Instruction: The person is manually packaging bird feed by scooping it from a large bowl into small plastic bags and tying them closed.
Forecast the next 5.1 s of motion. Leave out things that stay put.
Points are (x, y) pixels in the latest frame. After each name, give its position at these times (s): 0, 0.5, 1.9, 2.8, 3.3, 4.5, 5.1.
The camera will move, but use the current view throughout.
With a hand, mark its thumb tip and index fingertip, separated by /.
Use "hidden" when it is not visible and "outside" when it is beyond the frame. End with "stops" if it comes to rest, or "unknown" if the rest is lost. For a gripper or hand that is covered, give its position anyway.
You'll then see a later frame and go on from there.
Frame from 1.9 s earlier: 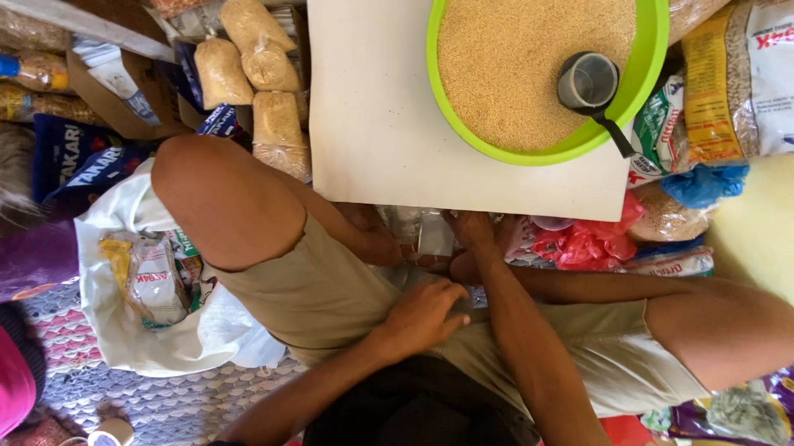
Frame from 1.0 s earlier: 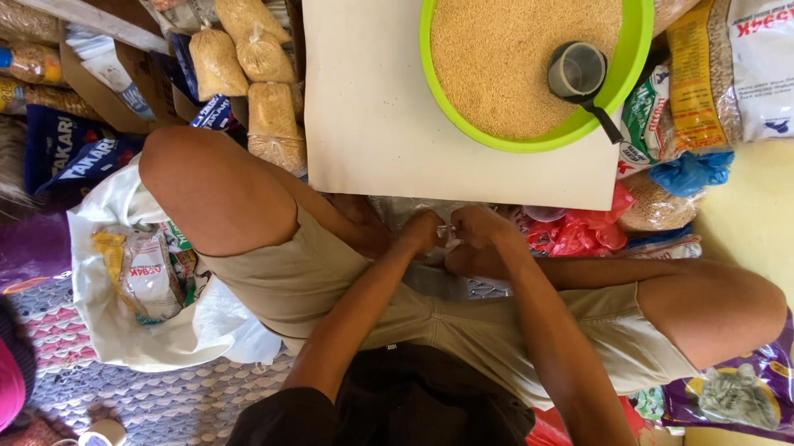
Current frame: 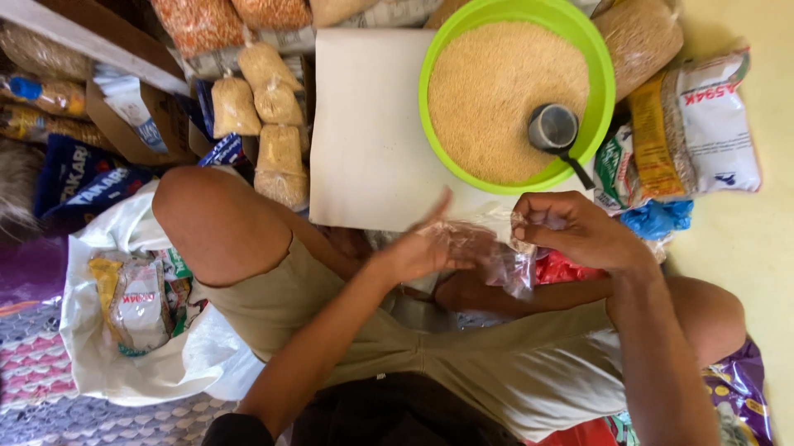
small clear plastic bag: (499, 245) (538, 166) (485, 141) (461, 143) (467, 135) (455, 157) (451, 152)
left hand: (446, 186)/(490, 233) (491, 150)/(492, 144) (453, 119)/(448, 118) (478, 125)/(479, 117) (460, 104)/(463, 103) (468, 103)/(476, 96) (461, 90)/(472, 79)
right hand: (521, 233)/(518, 237) (570, 172)/(572, 179) (495, 140)/(492, 123) (492, 111)/(487, 102) (492, 109)/(482, 114) (484, 122)/(476, 132) (479, 129)/(479, 123)

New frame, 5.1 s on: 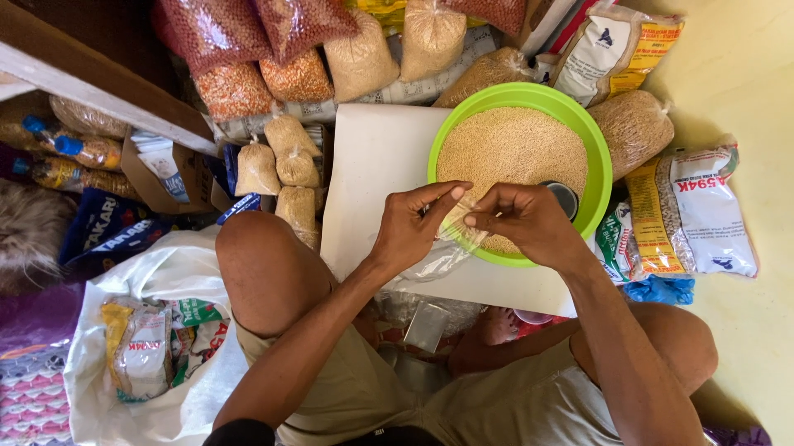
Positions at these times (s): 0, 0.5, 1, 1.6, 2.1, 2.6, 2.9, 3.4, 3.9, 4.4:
small clear plastic bag: (448, 243) (450, 242) (448, 237) (460, 202) (460, 187) (464, 178) (462, 182) (448, 180) (449, 191) (453, 178)
left hand: (457, 193)/(468, 184) (458, 200)/(467, 199) (463, 195)/(453, 189) (462, 199)/(469, 198) (443, 179)/(442, 185) (439, 176)/(447, 184) (435, 181)/(435, 185) (439, 178)/(430, 192) (436, 185)/(432, 190) (451, 182)/(440, 195)
right hand: (474, 223)/(475, 217) (472, 223)/(474, 225) (470, 230)/(483, 229) (454, 226)/(494, 234) (480, 190)/(495, 205) (475, 190)/(470, 197) (487, 178)/(480, 182) (461, 204)/(464, 200) (448, 209)/(457, 198) (471, 188)/(474, 184)

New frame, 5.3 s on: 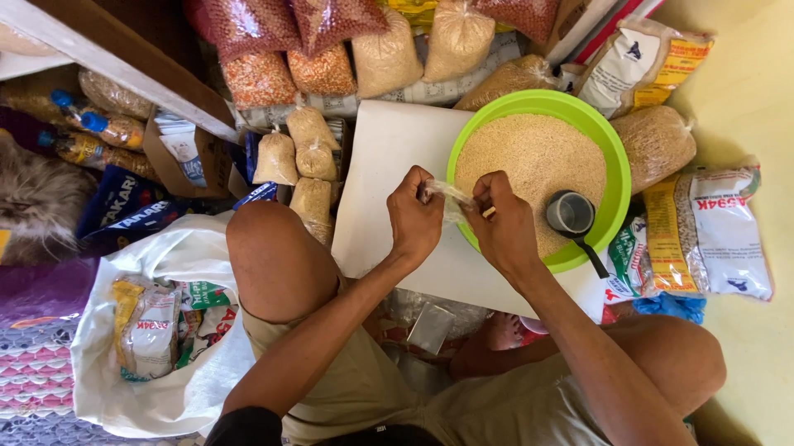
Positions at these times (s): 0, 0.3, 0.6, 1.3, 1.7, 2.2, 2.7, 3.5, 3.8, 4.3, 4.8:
small clear plastic bag: (447, 198) (422, 193) (424, 195) (407, 186) (405, 184) (425, 197) stops
small clear measuring cup: (572, 212) (572, 212) (572, 212) (572, 212) (572, 212) (572, 212) (568, 207) (503, 194) (490, 175) stops
black plastic ladle scoop: (577, 235) (577, 235) (577, 235) (577, 235) (577, 235) (577, 235) (577, 235) (577, 235) (575, 215) (571, 216) (589, 188)
left hand: (435, 196)/(433, 198) (412, 191)/(411, 189) (408, 199)/(409, 192) (401, 192)/(396, 178) (399, 189)/(398, 173) (399, 182)/(389, 185) (406, 201)/(387, 176) (519, 193)/(500, 180) (511, 184)/(488, 158) (513, 188)/(489, 162) (510, 180)/(487, 162)
right hand: (465, 204)/(479, 195) (456, 205)/(443, 203) (449, 198)/(438, 192) (424, 196)/(420, 190) (420, 195)/(413, 187) (449, 194)/(445, 180) (548, 223)/(572, 222) (522, 212)/(510, 217) (569, 230)/(599, 239) (563, 236)/(576, 248) (611, 204)/(616, 194)

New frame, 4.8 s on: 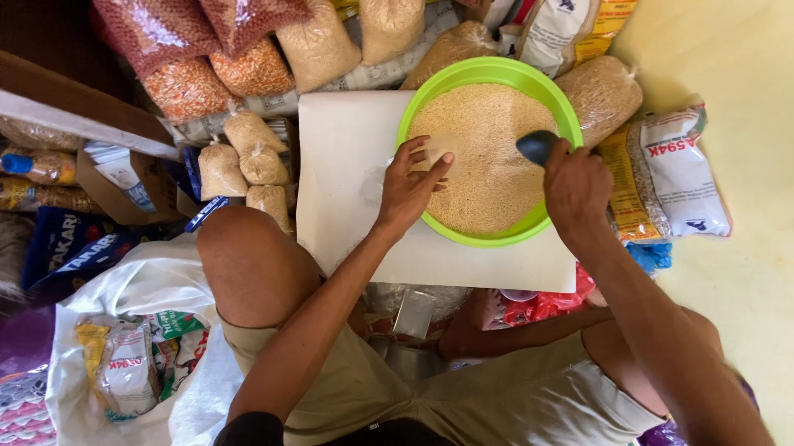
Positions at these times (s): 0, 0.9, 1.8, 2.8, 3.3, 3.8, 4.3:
small clear measuring cup: (435, 152) (478, 163) (492, 166) (471, 156) (490, 166) (487, 166) (481, 168)
black plastic ladle scoop: (540, 149) (531, 152) (520, 148) (517, 159) (524, 148) (536, 136) (518, 155)
left hand: (450, 156)/(429, 139) (460, 151)/(466, 157) (463, 152)/(473, 170) (447, 144)/(453, 159) (464, 152)/(469, 168) stops
right hand: (565, 162)/(570, 150) (549, 163)/(560, 162) (546, 161)/(549, 157) (539, 171)/(543, 169) (556, 163)/(556, 156) (571, 152)/(565, 146) (551, 169)/(547, 168)

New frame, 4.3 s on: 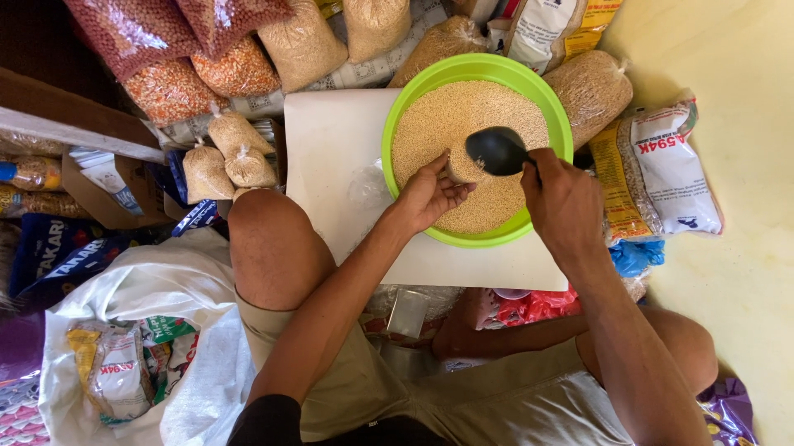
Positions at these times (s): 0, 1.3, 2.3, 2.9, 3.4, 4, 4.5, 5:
small clear plastic bag: (368, 187) (368, 187) (368, 187) (368, 187) (368, 187) (361, 178) (344, 144) (422, 128)
small clear measuring cup: (465, 165) (471, 163) (473, 167) (475, 167) (487, 164) (480, 174) (477, 172) (485, 174)
black plastic ladle scoop: (500, 151) (515, 149) (514, 181) (557, 204) (557, 204) (557, 204) (557, 204) hidden
left hand: (445, 151)/(452, 165) (446, 150)/(455, 166) (450, 151)/(457, 165) (454, 150)/(463, 163) (431, 163)/(432, 158) (361, 188)/(345, 166) (315, 148)/(304, 141) (400, 142)/(397, 127)
right hand: (534, 165)/(531, 164) (550, 161)/(547, 156) (535, 187)/(543, 184) (452, 206)/(492, 136) (476, 188)/(497, 143) (466, 192)/(487, 155) (465, 193)/(477, 147) (473, 198)/(484, 145)

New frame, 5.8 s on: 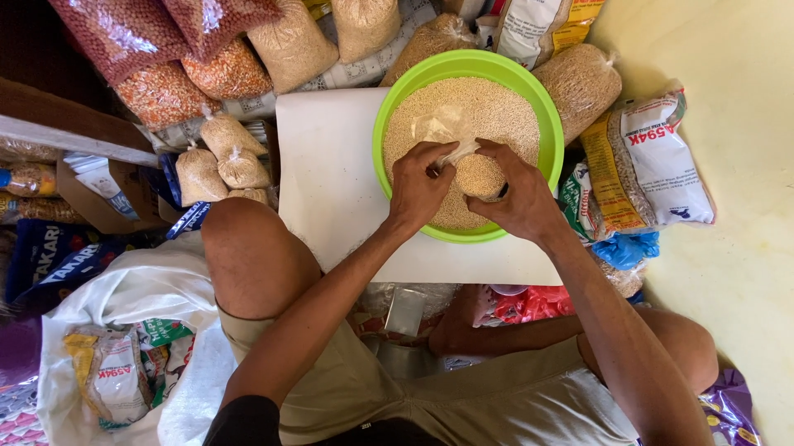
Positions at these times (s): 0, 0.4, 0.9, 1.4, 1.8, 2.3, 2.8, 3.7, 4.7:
small clear measuring cup: (480, 176) (479, 175) (475, 173) (473, 170) (473, 168) (471, 168) (470, 168) (469, 167) (458, 160)
left hand: (448, 167)/(457, 146) (452, 158)/(457, 145) (451, 153)/(456, 143) (448, 151)/(452, 143) (452, 153)/(456, 142) (448, 153)/(451, 141) (450, 150)/(454, 140) (451, 153)/(456, 142) (443, 147)/(445, 138)
right hand: (463, 203)/(480, 154) (464, 199)/(477, 155) (463, 194)/(475, 154) (463, 191)/(473, 155) (465, 190)/(476, 152) (464, 189)/(474, 154) (463, 188)/(474, 152) (466, 187)/(476, 153) (470, 177)/(468, 135)

